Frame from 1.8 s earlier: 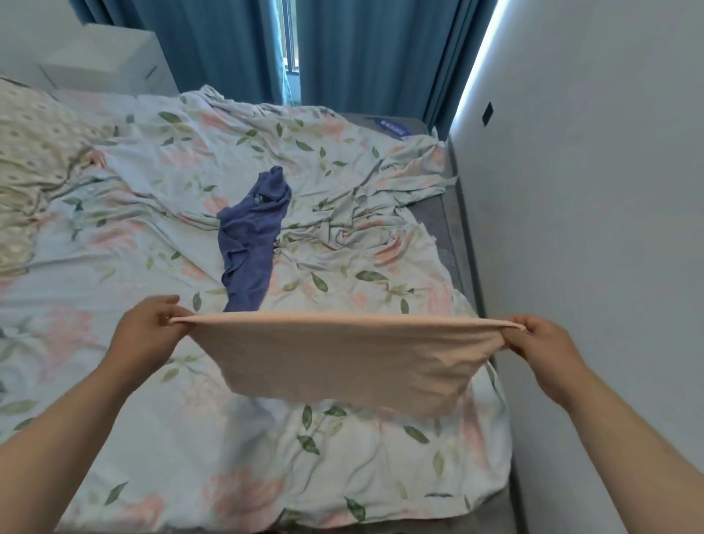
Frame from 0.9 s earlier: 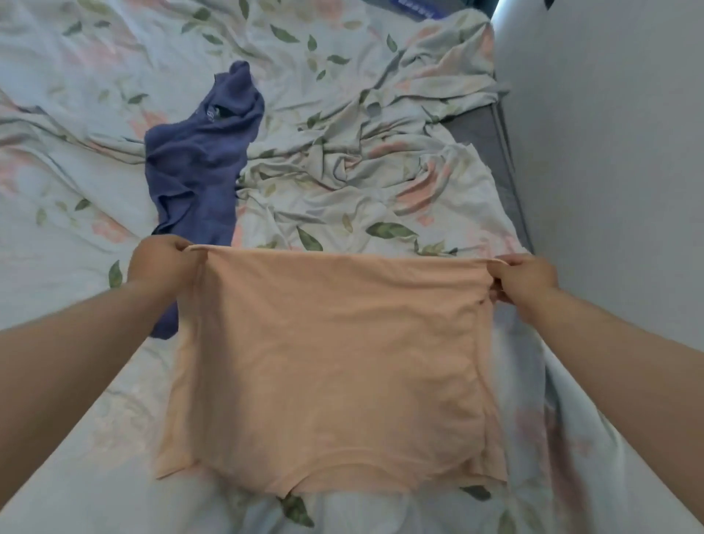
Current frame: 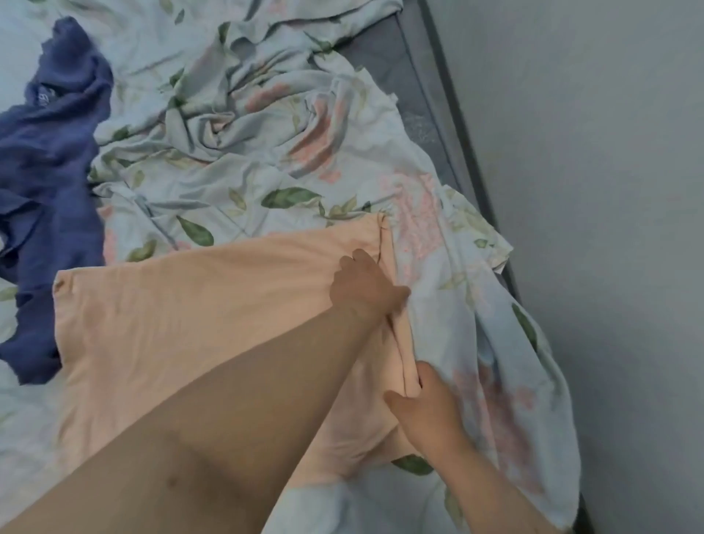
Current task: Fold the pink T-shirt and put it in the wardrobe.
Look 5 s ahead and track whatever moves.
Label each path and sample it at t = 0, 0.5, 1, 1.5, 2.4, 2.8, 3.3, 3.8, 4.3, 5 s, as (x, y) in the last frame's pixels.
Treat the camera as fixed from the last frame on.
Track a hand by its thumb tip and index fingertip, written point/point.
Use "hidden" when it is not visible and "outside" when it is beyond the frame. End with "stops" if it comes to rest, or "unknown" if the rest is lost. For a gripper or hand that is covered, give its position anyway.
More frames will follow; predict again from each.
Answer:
pink T-shirt: (225, 336) (226, 405) (151, 362) (114, 389) (125, 395) (185, 478) outside (165, 466) (170, 462) (177, 464)
left hand: (406, 287)/(360, 263) (288, 257)/(289, 258) (82, 292)/(91, 283) (23, 386)/(15, 392) (83, 505)/(93, 491) outside outside (44, 449)/(85, 431) (117, 511)/(115, 505) (156, 461)/(159, 424)
right hand: (386, 395)/(397, 388) (245, 416)/(254, 363) (44, 464)/(79, 401) (100, 458)/(97, 441) (201, 464)/(205, 460) outside outside (240, 367)/(228, 391) (239, 437)/(261, 416) (241, 439)/(239, 409)

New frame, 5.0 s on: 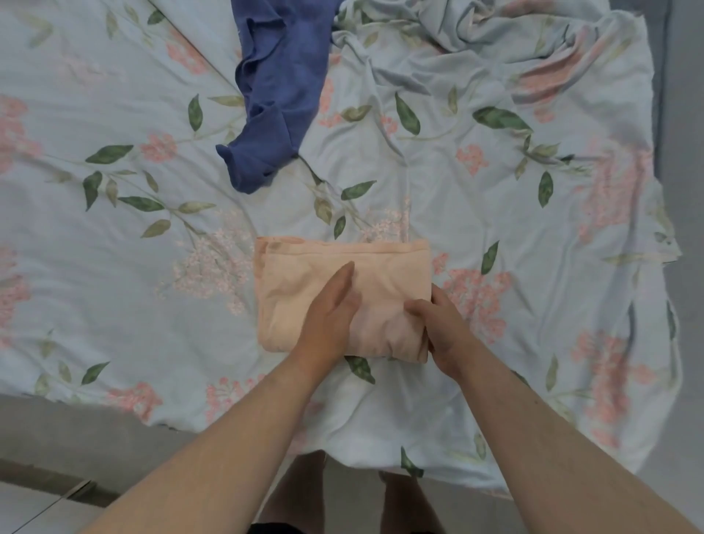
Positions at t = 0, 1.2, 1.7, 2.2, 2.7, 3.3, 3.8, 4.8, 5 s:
pink T-shirt: (357, 299) (287, 296) (272, 292) (92, 484) hidden hidden hidden hidden hidden
left hand: (358, 288)/(353, 263) (261, 285)/(260, 299) (258, 323)/(260, 293) outside/(54, 413) unknown
right hand: (405, 305)/(403, 282) (298, 302)/(316, 297) (289, 288)/(305, 268) (292, 324)/(274, 171) unknown

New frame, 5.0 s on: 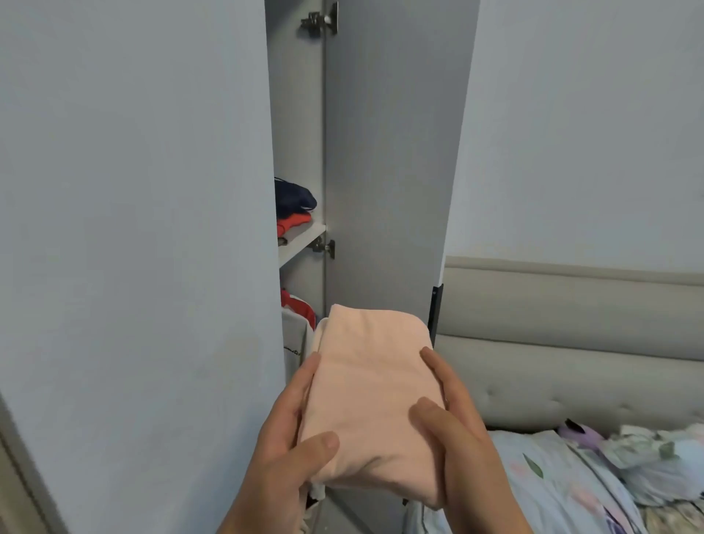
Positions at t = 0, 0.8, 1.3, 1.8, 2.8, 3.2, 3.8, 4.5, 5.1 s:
pink T-shirt: (372, 402) (358, 264) (352, 216) (311, 158) (276, 179) (279, 187) (281, 178) stops
left hand: (338, 463)/(327, 364) (337, 290)/(336, 242) (338, 236)/(334, 200) (308, 174)/(292, 143) (259, 157)/(249, 159) (265, 174)/(254, 177) (308, 185)/(295, 167) (358, 249)/(349, 225) (432, 281)/(435, 264)
right hand: (411, 420)/(413, 354) (393, 276)/(392, 244) (372, 228)/(371, 202) (327, 166)/(328, 155) (283, 172)/(286, 162) (289, 185)/(289, 173) (314, 197)/(318, 177) (375, 253)/(379, 233) (459, 293)/(465, 273)

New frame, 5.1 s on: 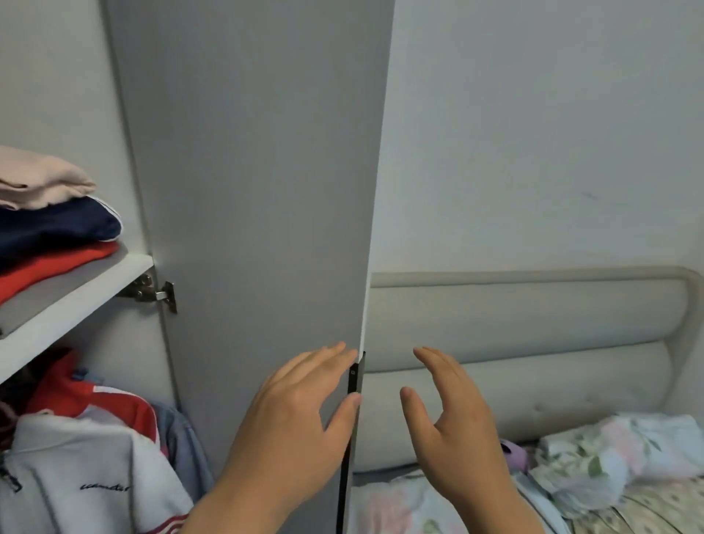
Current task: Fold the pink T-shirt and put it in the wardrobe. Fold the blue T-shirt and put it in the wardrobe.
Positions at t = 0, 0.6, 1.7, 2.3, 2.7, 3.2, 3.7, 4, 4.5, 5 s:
left hand: (357, 395)/(359, 350) (475, 383)/(482, 341) outside unknown
right hand: (404, 393)/(408, 350) (536, 402)/(544, 369) outside unknown

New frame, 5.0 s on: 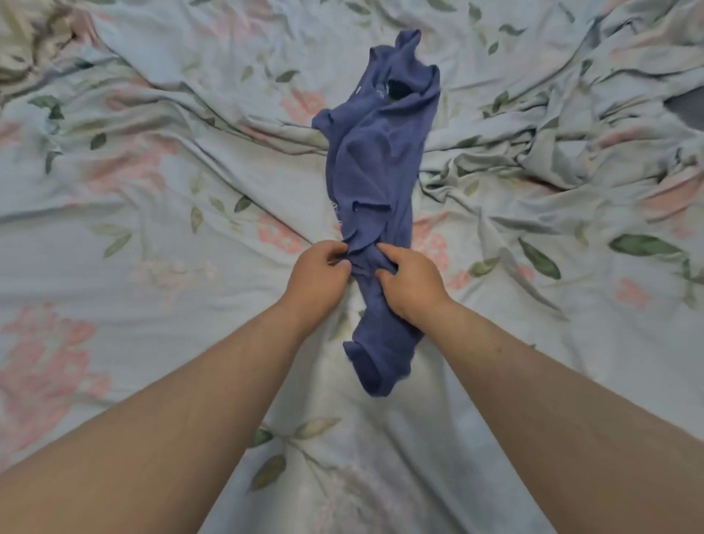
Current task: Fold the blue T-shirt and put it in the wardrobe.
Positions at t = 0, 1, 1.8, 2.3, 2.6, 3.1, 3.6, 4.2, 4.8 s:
blue embroidered T-shirt: (376, 204) (400, 371) (401, 440) (397, 377) hidden hidden hidden hidden hidden
left hand: (343, 267)/(351, 253) (298, 343)/(296, 348) (233, 382)/(228, 356) (143, 275)/(143, 259) unknown
right hand: (379, 268)/(372, 254) (430, 324)/(419, 327) (374, 316)/(395, 285) (648, 53)/(645, 48) unknown

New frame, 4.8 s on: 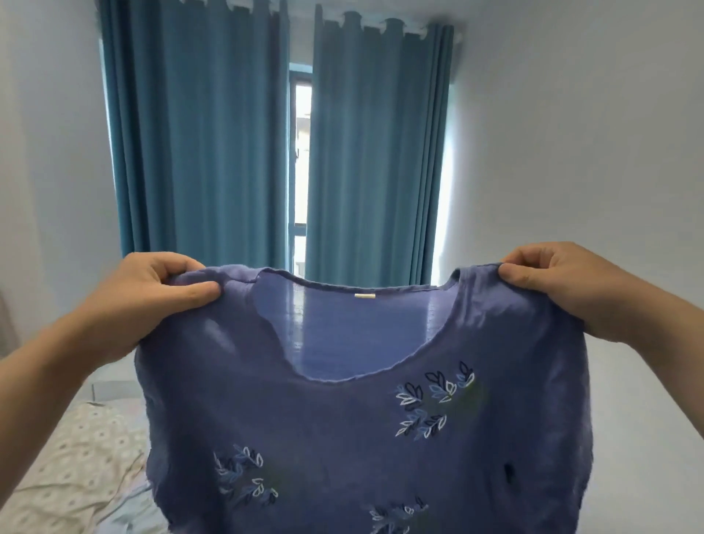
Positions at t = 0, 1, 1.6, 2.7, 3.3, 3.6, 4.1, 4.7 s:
blue embroidered T-shirt: (363, 451) outside outside outside outside outside outside outside
left hand: (212, 293)/(218, 288) outside outside (281, 528)/outside (287, 525)/outside outside outside outside
right hand: (494, 270)/(491, 285) (443, 533)/outside outside (377, 517)/(381, 519) outside outside outside outside

